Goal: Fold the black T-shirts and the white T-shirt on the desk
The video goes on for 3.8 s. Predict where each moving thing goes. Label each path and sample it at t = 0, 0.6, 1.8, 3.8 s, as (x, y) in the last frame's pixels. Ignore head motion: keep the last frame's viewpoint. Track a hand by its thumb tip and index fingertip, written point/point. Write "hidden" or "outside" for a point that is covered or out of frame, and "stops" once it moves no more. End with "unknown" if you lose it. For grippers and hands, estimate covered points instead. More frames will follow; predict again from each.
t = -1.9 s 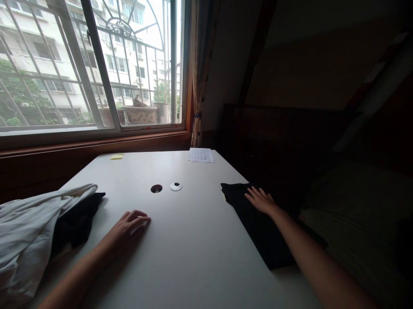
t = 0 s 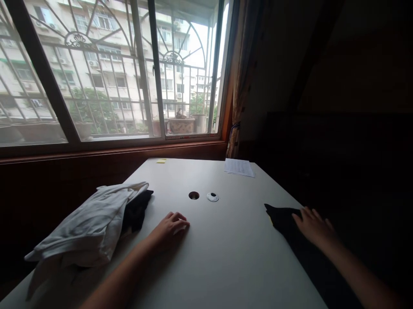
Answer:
white T-shirt: (90, 223) (87, 224) (143, 202) (233, 240)
left hand: (185, 230)/(191, 227) (147, 199)/(148, 190) (135, 181)/(140, 179) (145, 221)/(146, 215)
right hand: (293, 214)/(300, 209) (222, 247)/(221, 229) (229, 246)/(228, 220) (302, 211)/(298, 210)

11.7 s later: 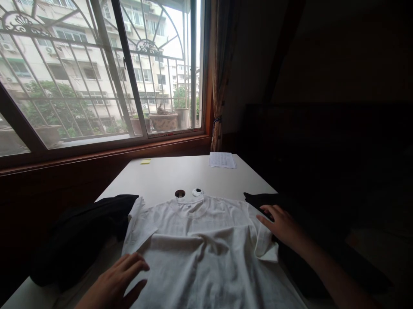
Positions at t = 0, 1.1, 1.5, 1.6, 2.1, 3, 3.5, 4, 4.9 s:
white T-shirt: (201, 256) (207, 240) (206, 238) (206, 238) (196, 237) (196, 236) (194, 236) (193, 238) (191, 239)
left hand: (146, 281)/(151, 274) (171, 210)/(169, 200) (176, 206)/(171, 197) (179, 206)/(174, 197) (176, 203)/(172, 193) (174, 202)/(169, 193) (156, 209)/(156, 201) (130, 204)/(132, 197) (68, 236)/(72, 226)
right hand: (260, 216)/(260, 210) (264, 194)/(262, 193) (239, 192)/(235, 188) (221, 198)/(220, 190) (204, 200)/(205, 190) (211, 198)/(214, 190) (211, 198)/(214, 190) (212, 199)/(214, 190) (205, 203)/(203, 193)

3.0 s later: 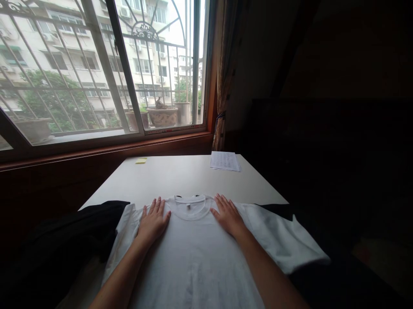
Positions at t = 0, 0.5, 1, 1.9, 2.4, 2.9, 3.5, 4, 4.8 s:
white T-shirt: (194, 256) (191, 257) (190, 262) (187, 263) (186, 263) (188, 262) stops
left hand: (169, 212)/(164, 201) (148, 222)/(149, 211) (113, 221)/(117, 210) (28, 266)/(39, 250) (163, 223)/(162, 210) (158, 214)/(156, 203) unknown
right hand: (212, 209)/(215, 197) (212, 209)/(215, 198) (213, 209)/(215, 198) (205, 216)/(203, 202) (180, 230)/(181, 212) (208, 216)/(208, 203) (219, 209)/(220, 197) (216, 207)/(215, 197) (209, 218)/(204, 207)

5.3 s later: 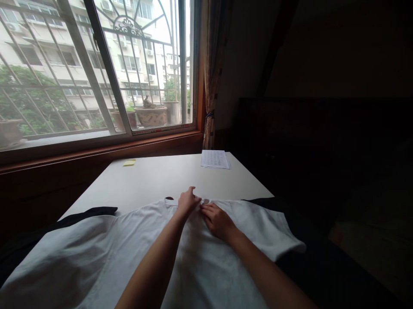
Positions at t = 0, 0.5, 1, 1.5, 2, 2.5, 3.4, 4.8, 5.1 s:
left hand: (198, 199)/(195, 188) (196, 195)/(197, 191) (193, 198)/(198, 194) (203, 203)/(207, 200) (205, 209)/(204, 196) (205, 209)/(204, 197) unknown
right hand: (205, 217)/(197, 210) (211, 203)/(208, 196) (209, 199)/(212, 197) (212, 197)/(211, 196) (217, 218)/(216, 206) (259, 219)/(258, 213) (281, 223)/(286, 219) (271, 273)/(261, 259) (275, 274)/(267, 271)

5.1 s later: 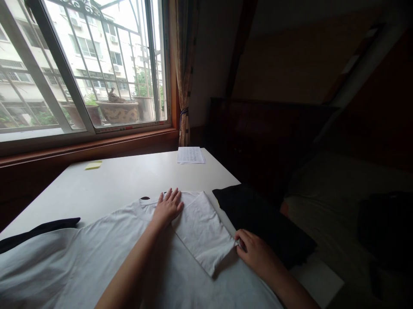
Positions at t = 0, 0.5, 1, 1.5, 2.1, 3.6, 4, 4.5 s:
left hand: (182, 203)/(181, 193) (181, 202)/(182, 194) (221, 283)/(218, 260) (213, 275)/(212, 258) (201, 250)/(203, 252) (185, 216)/(189, 203) (183, 214)/(187, 204) (177, 221)/(183, 212)
right hand: (242, 245)/(236, 244) (242, 242)/(239, 244) (240, 242)/(237, 245) (243, 242)/(238, 244) (243, 243)/(238, 245) (215, 217)/(209, 208) (196, 200)/(198, 191) (197, 198)/(196, 187)

